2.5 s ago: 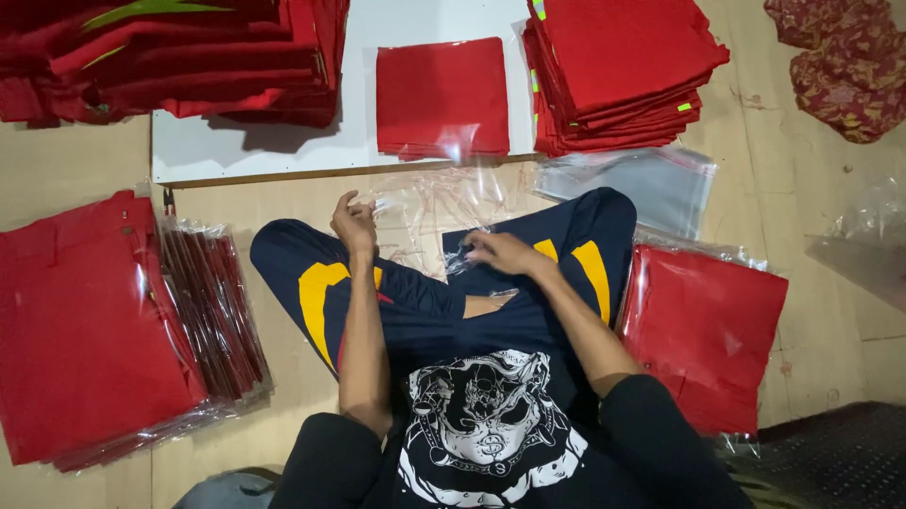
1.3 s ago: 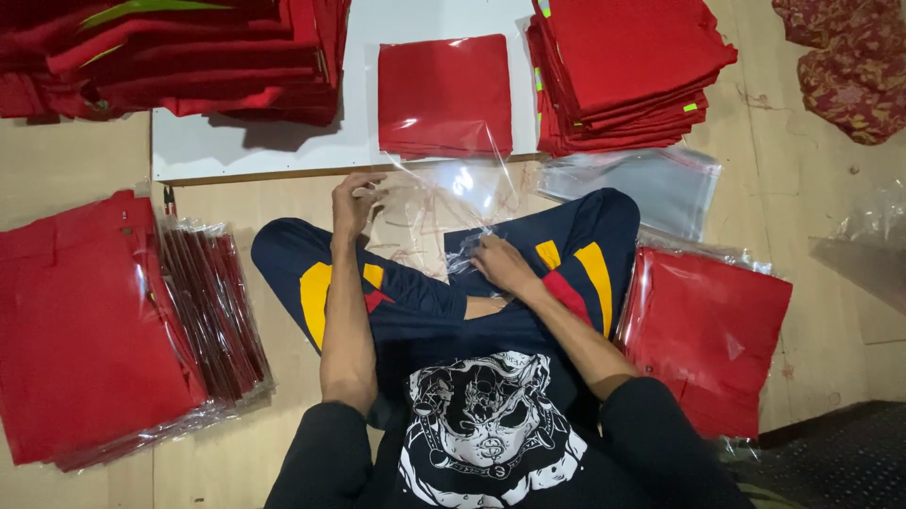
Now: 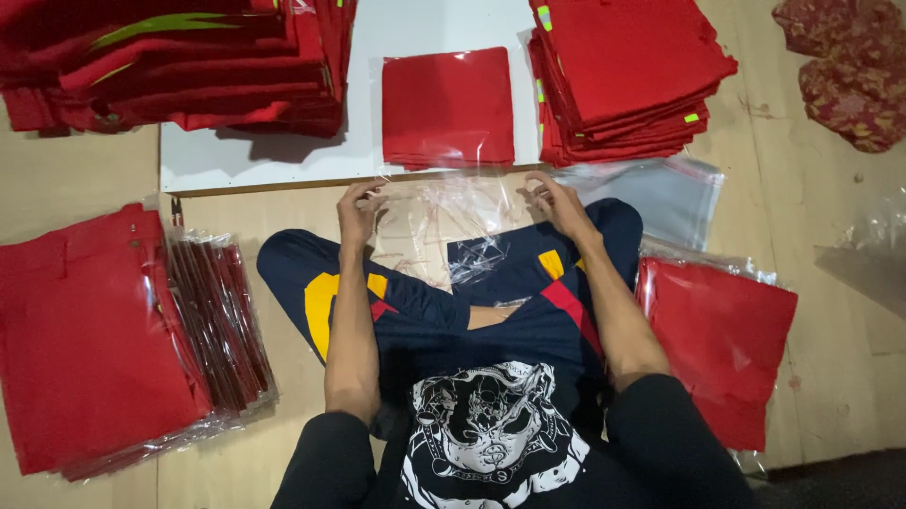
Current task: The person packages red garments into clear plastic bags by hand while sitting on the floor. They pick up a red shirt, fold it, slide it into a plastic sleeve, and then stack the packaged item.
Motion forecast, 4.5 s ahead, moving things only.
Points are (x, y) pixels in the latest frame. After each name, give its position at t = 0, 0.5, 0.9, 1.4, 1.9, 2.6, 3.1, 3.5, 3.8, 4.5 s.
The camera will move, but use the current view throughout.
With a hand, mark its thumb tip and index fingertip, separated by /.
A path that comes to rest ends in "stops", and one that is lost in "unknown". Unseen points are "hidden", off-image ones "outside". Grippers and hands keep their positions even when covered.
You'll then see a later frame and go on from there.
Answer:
left hand: (386, 200)/(386, 182) (383, 184)/(385, 176) (383, 183)/(388, 176) (381, 184)/(387, 171) (384, 184)/(387, 172) (376, 189)/(387, 176) (376, 181)/(378, 173) (378, 182)/(380, 179) (383, 175)/(379, 176) (379, 159)/(377, 161)
right hand: (542, 198)/(528, 173) (534, 188)/(528, 177) (527, 179)/(520, 170) (532, 184)/(519, 169) (539, 176)/(529, 160) (540, 171)/(531, 169) (545, 160)/(535, 157) (544, 162)/(531, 158) (539, 159)/(535, 157) (540, 140)/(540, 140)

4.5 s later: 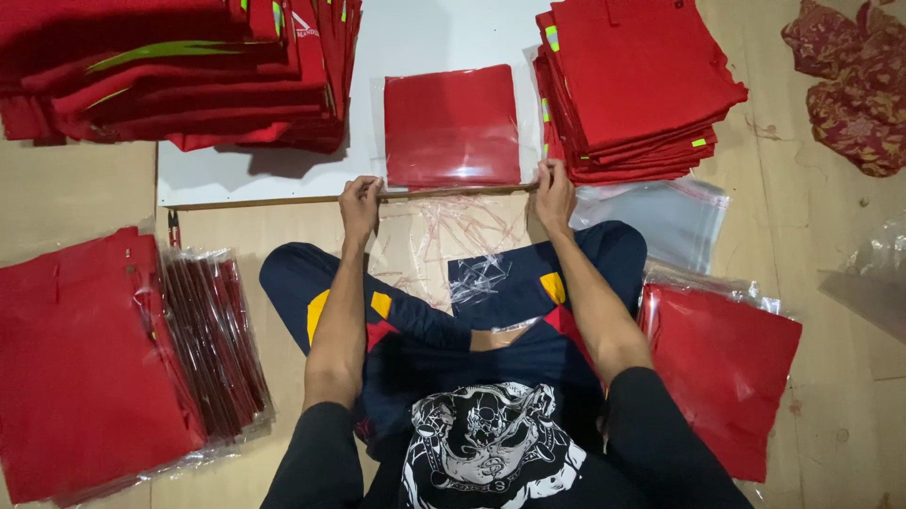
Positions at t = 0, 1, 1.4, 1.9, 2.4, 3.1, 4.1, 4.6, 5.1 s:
folded red trousers in clear plastic bag: (452, 129) (448, 147) (442, 164) (443, 164) (446, 168) (451, 185) (450, 191) (450, 195) (446, 201)
left hand: (381, 180)/(379, 181) (376, 204)/(373, 203) (372, 219)/(368, 221) (379, 186)/(372, 195) (374, 191)/(374, 193) (378, 190)/(378, 200) (385, 191)/(387, 197) (381, 190)/(388, 198) (386, 199)/(385, 197)
right hand: (545, 165)/(544, 164) (536, 178)/(542, 172) (530, 196)/(534, 194) (531, 172)/(534, 181) (530, 176)/(535, 179) (530, 186)/(532, 190) (530, 191)/(522, 194) (527, 196)/(522, 198) (511, 204)/(514, 203)

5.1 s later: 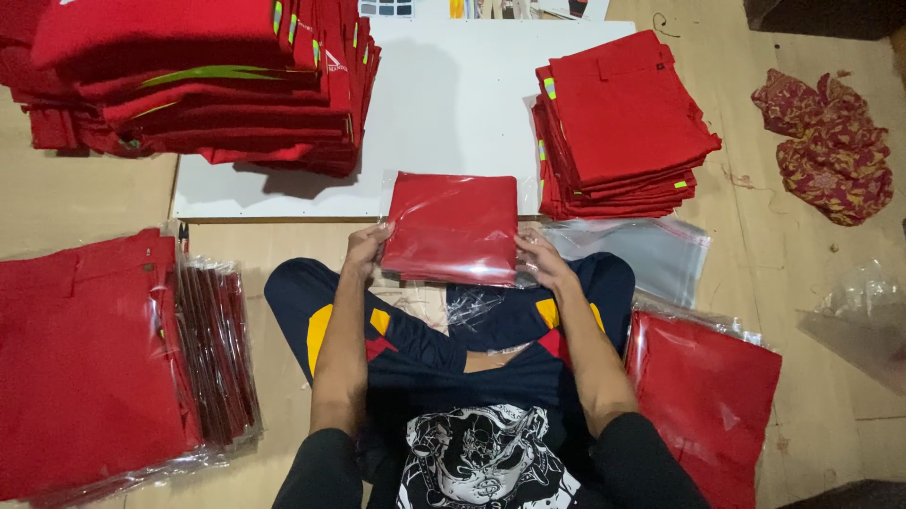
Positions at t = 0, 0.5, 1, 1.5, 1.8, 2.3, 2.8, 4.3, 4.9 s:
folded red trousers in clear plastic bag: (452, 229) (470, 157) (446, 160) (452, 186) (456, 189) (455, 187) (455, 184) (452, 190) (500, 215)
left hand: (395, 224)/(394, 223) (401, 219)/(397, 216) (379, 210)/(393, 214) (412, 230)/(404, 213) (418, 229)/(406, 216) (454, 192)/(449, 164) (455, 194)/(449, 167) (417, 187)/(390, 180) (476, 207)/(453, 199)
right hand: (512, 234)/(515, 235) (499, 172)/(505, 135) (464, 214)/(438, 198) (475, 252)/(465, 227) (476, 259)/(470, 224) (459, 193)/(467, 169) (460, 195)/(465, 170) (497, 194)/(510, 187) (540, 217)/(555, 201)

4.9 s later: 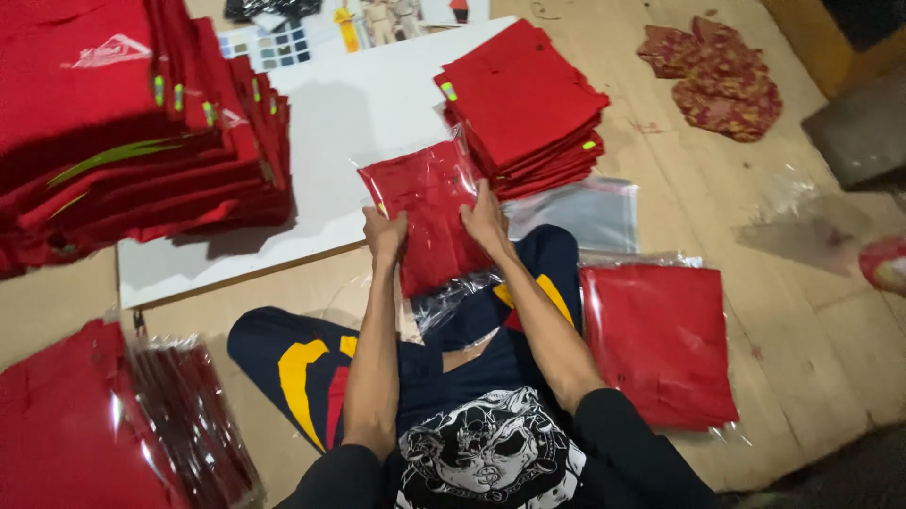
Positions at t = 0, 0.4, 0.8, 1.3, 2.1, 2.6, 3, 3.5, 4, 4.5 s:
folded red trousers in clear plastic bag: (429, 215) (567, 228) (639, 305) (637, 322) (639, 328) stops
left hand: (404, 213)/(381, 213) (553, 216)/(526, 193) (638, 287)/(616, 270) (642, 293)/(605, 290) (665, 311)/(676, 274) (664, 314)/(674, 277) (662, 315)/(675, 277) (658, 316)/(674, 279) (657, 315)/(670, 279) (658, 314)/(659, 286)
right hand: (465, 205)/(474, 188) (620, 205)/(643, 207) (719, 280)/(729, 290) (719, 300)/(746, 288) (680, 287)/(693, 262) (681, 289)/(693, 266) (682, 289)/(697, 264) (680, 289)/(693, 266) (677, 290)/(691, 266) (664, 289)/(693, 264)

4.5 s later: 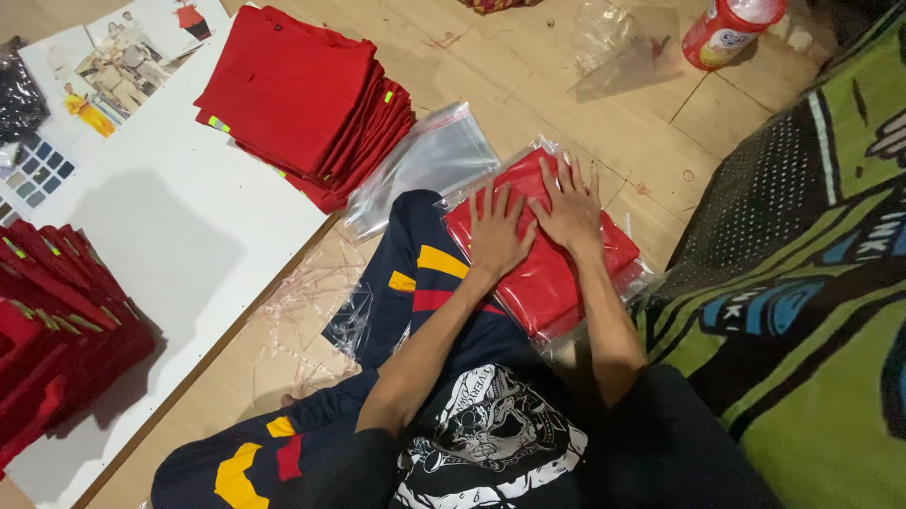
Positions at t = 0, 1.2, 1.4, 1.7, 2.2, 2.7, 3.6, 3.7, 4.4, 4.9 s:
empty clear plastic bag: hidden hidden hidden hidden hidden (418, 168) (416, 164) (418, 163) (401, 183) (400, 186)
left hand: (535, 226)/(524, 199) (521, 215)/(518, 184) (534, 231)/(527, 192) (532, 232)/(528, 191) (494, 210)/(494, 196) (365, 230)/(337, 233) (363, 231)/(354, 236) (365, 231)/(355, 238) (330, 249)/(331, 252) (357, 247)/(354, 255)
right hand: (528, 201)/(540, 162) (522, 183)/(538, 155) (531, 196)/(540, 165) (530, 199)/(537, 165) (523, 201)/(534, 174) (413, 194)/(416, 187) (390, 203)/(397, 208) (390, 203)/(397, 207) (388, 205)/(395, 188) (398, 195)/(437, 177)

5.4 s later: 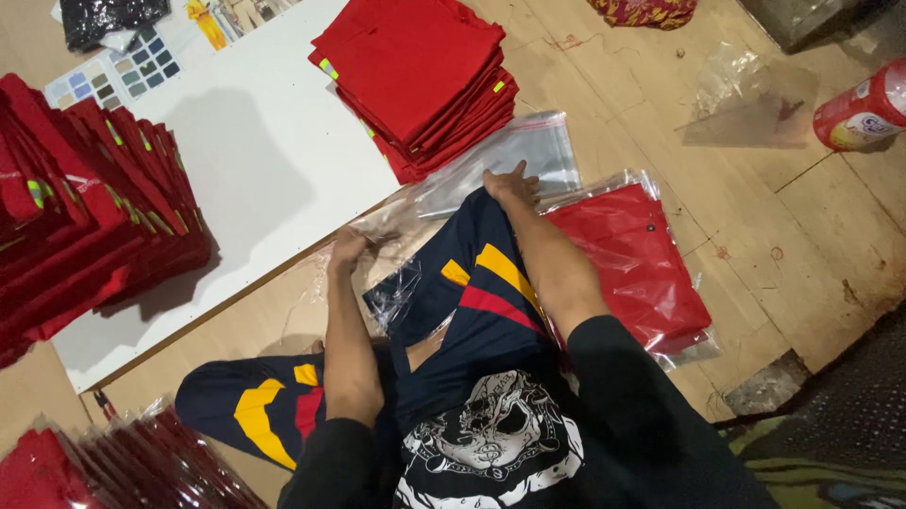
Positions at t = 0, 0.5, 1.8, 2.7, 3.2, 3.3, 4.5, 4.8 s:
empty clear plastic bag: (442, 191) (348, 178) (288, 193) (312, 215) (282, 200) (284, 200) (347, 232) (353, 233)
left hand: (393, 241)/(392, 236) (293, 207)/(288, 200) (262, 280)/(233, 220) (337, 233)/(339, 220) (328, 227)/(328, 212) (339, 230)/(339, 214) (376, 260)/(378, 244) (378, 279)/(362, 237)
right hand: (487, 169)/(527, 161) (489, 164)/(513, 151) (348, 213)/(356, 212) (344, 252)/(327, 239) (354, 243)/(355, 238) (346, 237)/(347, 226) (312, 237)/(305, 191) (331, 232)/(301, 216)

